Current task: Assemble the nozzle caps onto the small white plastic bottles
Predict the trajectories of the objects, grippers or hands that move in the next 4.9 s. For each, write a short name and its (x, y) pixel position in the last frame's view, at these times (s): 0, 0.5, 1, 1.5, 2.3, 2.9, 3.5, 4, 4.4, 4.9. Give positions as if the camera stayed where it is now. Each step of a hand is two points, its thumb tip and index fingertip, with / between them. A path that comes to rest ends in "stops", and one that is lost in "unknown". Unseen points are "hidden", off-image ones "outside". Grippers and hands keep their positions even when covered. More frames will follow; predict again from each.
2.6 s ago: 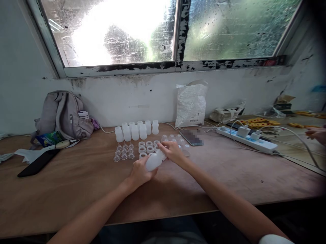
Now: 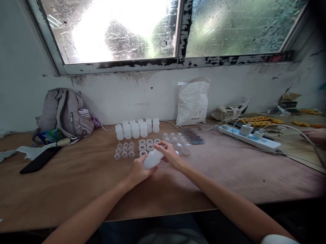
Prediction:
small white plastic bottle: (152, 160) (153, 166) (154, 170) (139, 157) (146, 159) (146, 159) (147, 163) (136, 148) (138, 146) (150, 140)
white screw collar ring: (159, 153) (160, 158) (161, 158) (143, 142) (153, 149) (153, 148) (155, 152) (151, 162) (147, 167) (147, 167)
clear silicone nozzle: hidden hidden (166, 154) (145, 137) (155, 144) (155, 143) (159, 148) (151, 157) (147, 164) (147, 164)
left hand: (156, 167)/(154, 158) (158, 175)/(157, 166) (157, 181)/(161, 176) (140, 164)/(149, 157) (147, 166)/(154, 162) (148, 166)/(155, 160) (150, 168)/(155, 164) (143, 150)/(143, 148) (145, 151)/(140, 147) (151, 159)/(141, 142)
right hand: (155, 145)/(157, 149) (155, 151)/(161, 158) (156, 154)/(162, 160) (158, 142)/(158, 141) (157, 151)/(151, 139) (157, 148)/(154, 141) (157, 149)/(155, 142) (153, 165)/(147, 153) (150, 157)/(148, 146) (158, 135)/(159, 134)

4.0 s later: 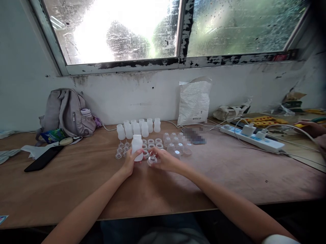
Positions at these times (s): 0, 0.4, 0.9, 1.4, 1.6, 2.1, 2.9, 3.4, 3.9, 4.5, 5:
small white plastic bottle: (137, 148) (139, 146) (151, 139) (154, 129) stops
white screw collar ring: (152, 161) (148, 167) (148, 167) (147, 165) (147, 165) (147, 165) (147, 160) (148, 165) stops
clear silicone nozzle: (152, 157) (148, 164) (148, 164) (147, 162) (147, 162) (147, 162) (147, 158) (150, 163) stops
left hand: (144, 150)/(144, 148) (146, 151)/(141, 146) (151, 159)/(142, 142) (151, 173)/(149, 161) (151, 172)/(149, 161) (152, 172)/(147, 162) (150, 166)/(149, 156) (151, 170)/(150, 162) stops
right hand: (153, 164)/(148, 153) (151, 157)/(149, 145) (159, 135)/(160, 134) (155, 126)/(155, 124) (154, 126)/(154, 124) (152, 126)/(153, 123) (152, 162)/(152, 159) (152, 164)/(154, 162) (151, 164)/(155, 162) (152, 166)/(154, 165) (152, 166)/(154, 166)

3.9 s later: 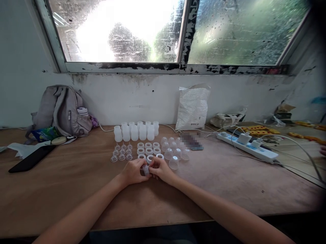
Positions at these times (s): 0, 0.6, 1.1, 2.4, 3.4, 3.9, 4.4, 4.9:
white screw collar ring: (146, 170) (145, 169) (145, 169) (144, 167) (144, 163) (146, 162) (144, 165) (143, 167)
clear silicone nozzle: (148, 169) (148, 169) (148, 169) (147, 166) (146, 163) (143, 161) (130, 152) (122, 150)
left hand: (149, 175)/(146, 168) (148, 175)/(145, 167) (148, 175)/(145, 167) (151, 173)/(146, 166) (149, 171)/(148, 159) (145, 166)/(148, 155) (136, 152)/(137, 146) (125, 147)/(125, 145)
right hand: (148, 169)/(152, 167) (149, 171)/(151, 170) (149, 172)/(150, 171) (147, 167)/(150, 164) (147, 167)/(147, 166) (147, 166)/(146, 162) (146, 171)/(147, 162) (146, 171)/(146, 166)

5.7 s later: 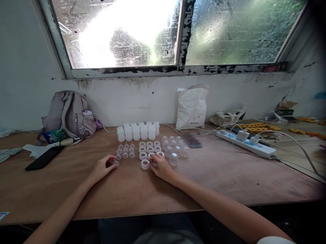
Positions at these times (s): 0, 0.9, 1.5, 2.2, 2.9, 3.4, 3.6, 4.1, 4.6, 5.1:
clear silicone nozzle: (132, 155) (132, 155) (132, 155) (132, 152) (154, 164) (143, 156) (143, 156) (149, 160) (152, 158) (152, 159)
white screw collar ring: (160, 155) (160, 155) (160, 155) (160, 155) (160, 158) (158, 167) (157, 168) (154, 159) stops
left hand: (117, 164)/(116, 159) (153, 163)/(155, 163) (133, 149)/(131, 147) (138, 150)/(135, 150) (153, 164)/(156, 161) (149, 157)/(148, 153) (150, 158)/(149, 152) (155, 164)/(154, 155) (154, 160)/(153, 151) (152, 158)/(155, 152)
right hand: (151, 164)/(150, 162) (162, 170)/(159, 172) (158, 169)/(155, 169) (154, 165)/(150, 162) (163, 161)/(160, 156) (159, 171)/(157, 164) (158, 171)/(153, 162) (157, 164)/(153, 155) (156, 162)/(154, 152) (157, 164)/(153, 155)

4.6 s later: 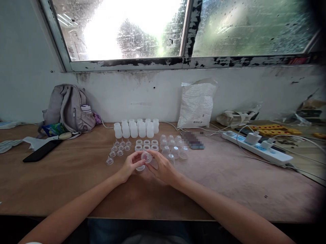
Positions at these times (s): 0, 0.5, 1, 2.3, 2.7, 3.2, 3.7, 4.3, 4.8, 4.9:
left hand: (146, 161)/(146, 151) (144, 159)/(148, 152) (142, 159)/(147, 154) (143, 165)/(143, 160) (144, 165)/(145, 159) (144, 165)/(146, 159) (144, 166)/(146, 160) (144, 164)/(147, 161) (143, 163)/(145, 162) (143, 163)/(144, 162)
right hand: (148, 164)/(146, 152) (149, 165)/(144, 156) (149, 162)/(147, 152) (149, 165)/(148, 162) (150, 165)/(148, 160) (147, 164)/(148, 158) (147, 164)/(148, 159) stops

